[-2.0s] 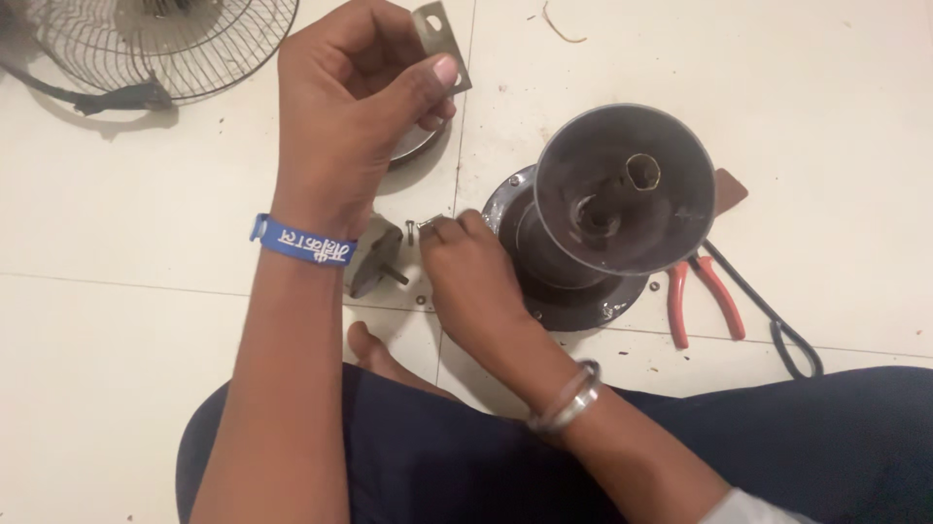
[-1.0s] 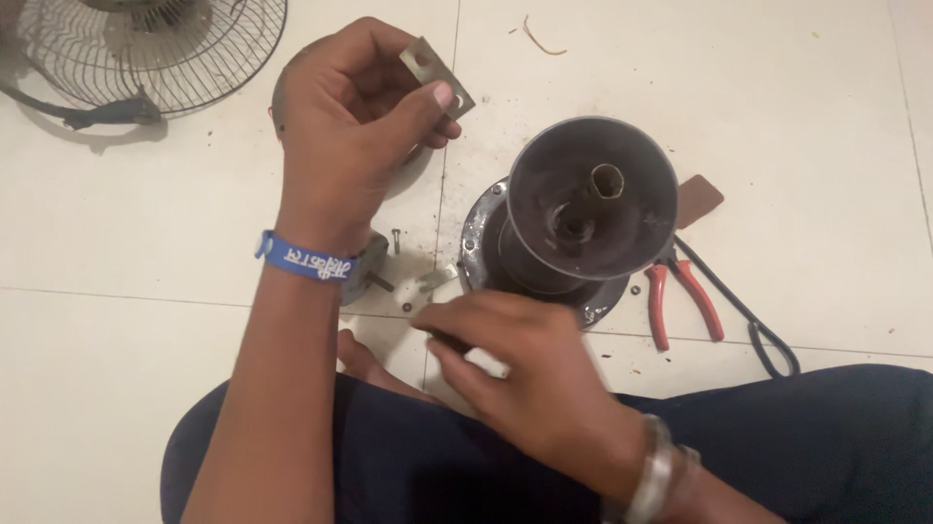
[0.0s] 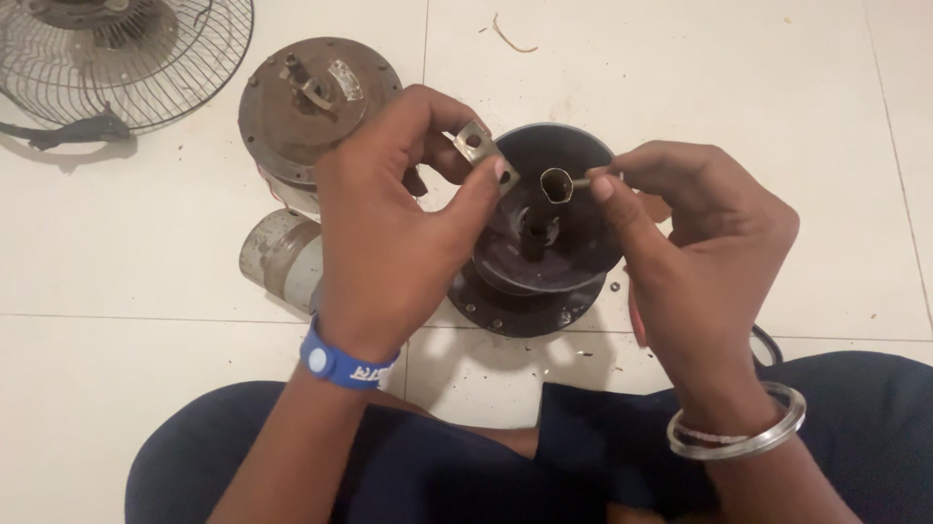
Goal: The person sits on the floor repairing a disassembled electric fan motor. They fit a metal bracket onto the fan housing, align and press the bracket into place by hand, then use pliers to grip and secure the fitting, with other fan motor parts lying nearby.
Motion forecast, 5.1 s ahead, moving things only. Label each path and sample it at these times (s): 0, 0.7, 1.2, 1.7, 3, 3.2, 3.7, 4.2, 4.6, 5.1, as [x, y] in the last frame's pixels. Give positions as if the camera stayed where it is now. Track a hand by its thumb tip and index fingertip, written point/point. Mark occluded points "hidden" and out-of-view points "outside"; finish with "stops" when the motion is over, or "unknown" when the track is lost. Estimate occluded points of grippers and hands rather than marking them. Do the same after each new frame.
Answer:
metal bracket with two holes: [485, 157] [512, 169] [515, 183] [508, 184] [514, 187] [498, 167] [506, 167] [521, 174] [549, 208] [548, 198]
long metal bolt: [586, 182] [589, 187] [582, 182] [580, 178] [576, 186] [582, 181] [585, 176] [647, 156] [587, 193] [539, 240]
left hand: [493, 163]/[476, 135] [523, 175]/[503, 167] [533, 206]/[528, 154] [516, 199]/[514, 163] [518, 206]/[526, 162] [485, 187]/[501, 150] [488, 173]/[500, 147] [485, 182]/[509, 165] [502, 225]/[542, 201] [530, 196]/[543, 182]
right hand: [604, 178]/[619, 160] [610, 181]/[623, 177] [608, 172]/[616, 162] [606, 174]/[613, 154] [602, 179]/[613, 159] [606, 174]/[617, 154] [620, 163]/[610, 150] [667, 139]/[684, 112] [613, 162]/[623, 151] [580, 219]/[581, 190]

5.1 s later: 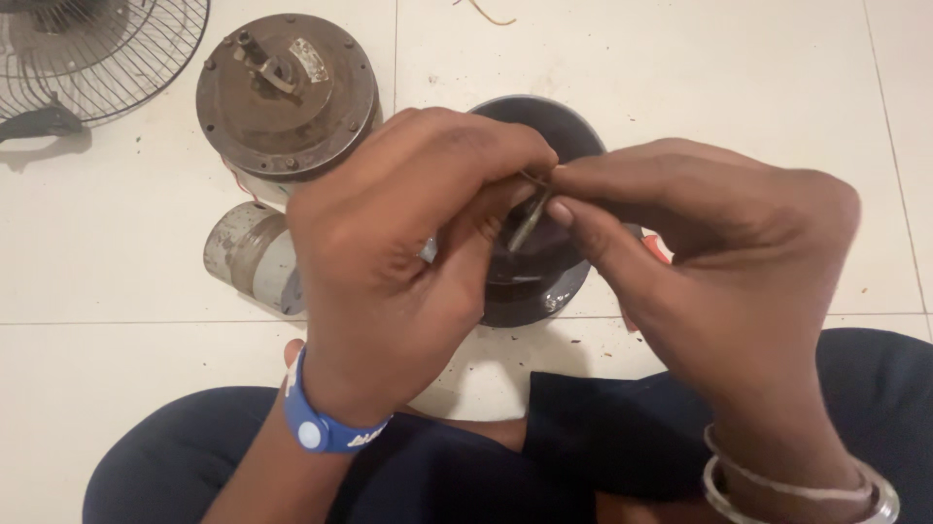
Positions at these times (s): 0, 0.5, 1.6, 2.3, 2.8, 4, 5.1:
metal bracket with two holes: [535, 179] [583, 112] [578, 116] [559, 133] [550, 135] [568, 151] [552, 154]
long metal bolt: [528, 223] [577, 153] [560, 159] [534, 172] [535, 175] [535, 175] [526, 178]
left hand: [516, 177]/[529, 163] [516, 217]/[506, 144] [524, 200]/[519, 161] [529, 192]/[521, 159] [527, 199]/[531, 150] [420, 123]/[410, 101] [395, 253]/[395, 256]
right hand: [569, 200]/[569, 170] [613, 145]/[618, 130] [589, 153]/[598, 140] [566, 186]/[574, 163] [563, 190]/[572, 165] [567, 182]/[572, 141] [551, 188]/[554, 147]

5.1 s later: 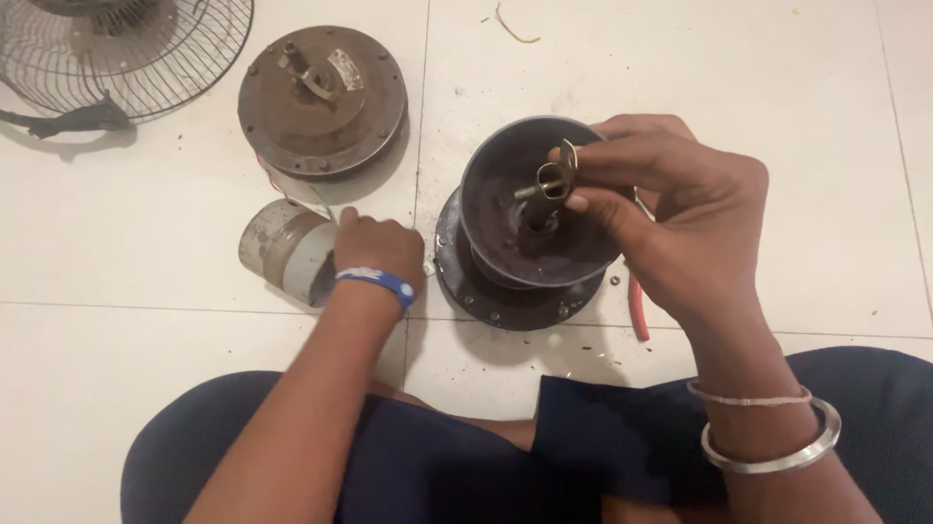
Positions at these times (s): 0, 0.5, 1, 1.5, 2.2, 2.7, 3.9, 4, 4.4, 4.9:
metal bracket with two holes: [567, 167] [561, 167] [547, 171] [553, 176] [565, 172] [565, 171] [570, 164] stops
small metal nut: hidden hidden hidden [435, 185] [513, 202] [520, 201] [526, 196] stops
left hand: [406, 259]/[406, 262] [403, 266]/[403, 272] [399, 260]/[405, 267] [436, 188]/[418, 182] [519, 218]/[502, 195] [523, 220]/[510, 197] [524, 211]/[531, 156] [520, 212]/[524, 148] [512, 211]/[504, 192] [532, 217]/[518, 183]
right hand: [565, 200]/[569, 160] [562, 195]/[561, 157] [552, 201]/[550, 161] [557, 207]/[555, 167] [566, 205]/[570, 167] [572, 202]/[573, 167] [573, 193]/[587, 135] stops

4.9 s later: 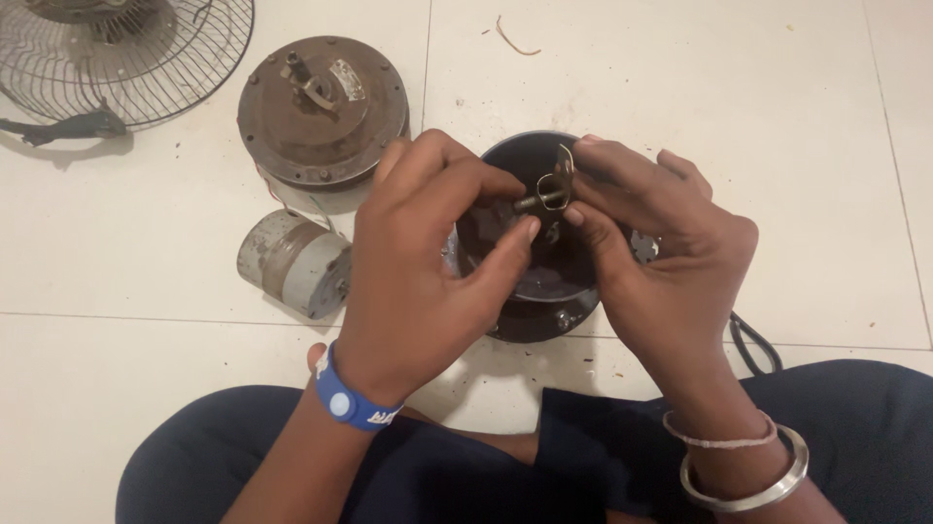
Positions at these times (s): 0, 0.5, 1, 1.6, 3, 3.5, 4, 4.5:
left hand: [530, 226]/[515, 193] [523, 244]/[509, 212] [464, 230]/[498, 181] [528, 240]/[522, 180] [516, 256]/[494, 176] [503, 211]/[470, 102] [521, 201]/[544, 113] [482, 191]/[535, 98]

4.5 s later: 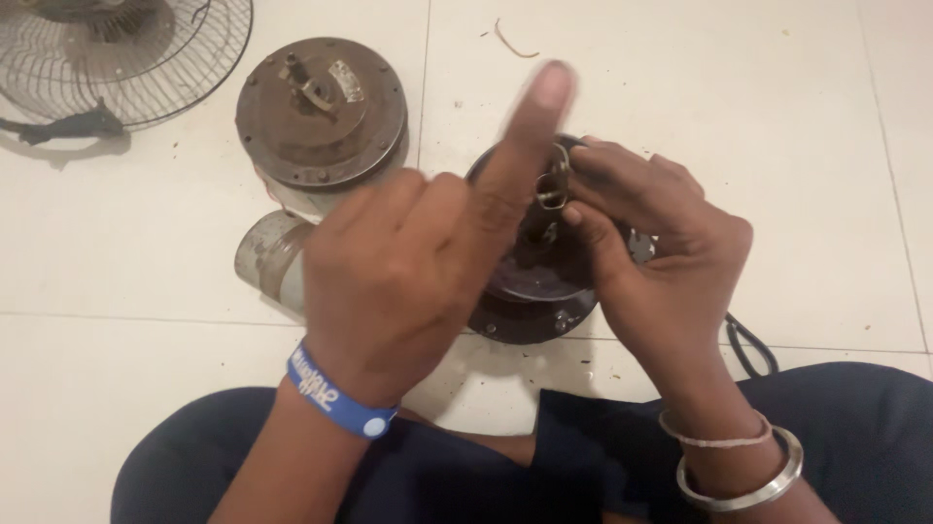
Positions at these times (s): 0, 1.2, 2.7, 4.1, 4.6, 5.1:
small metal nut: hidden [520, 203] hidden hidden [399, 275] [399, 275]
left hand: [479, 193]/[532, 102] [523, 239]/[502, 177] [366, 236]/[363, 222] [424, 310]/[429, 300] [630, 370]/[629, 361] [651, 330]/[636, 299]

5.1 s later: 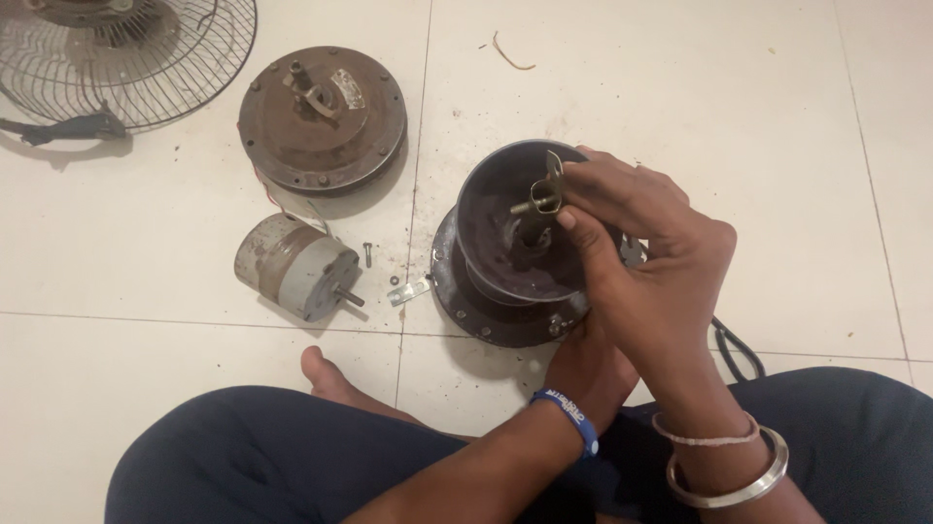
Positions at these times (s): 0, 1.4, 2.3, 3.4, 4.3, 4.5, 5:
metal bracket with two holes: [408, 291] hidden hidden [485, 188] [520, 176] [528, 164] [537, 168]
left hand: [645, 339]/[630, 309] [482, 315]/[475, 321] [406, 271]/[410, 258] [507, 185]/[483, 180] [563, 202]/[505, 187] [574, 199]/[507, 181] [582, 203]/[507, 182]
right hand: [562, 214]/[569, 174] [572, 209]/[579, 170] [558, 212]/[562, 175] [556, 214]/[559, 178] [548, 206]/[555, 182] [558, 214]/[556, 189] [541, 230]/[562, 184]

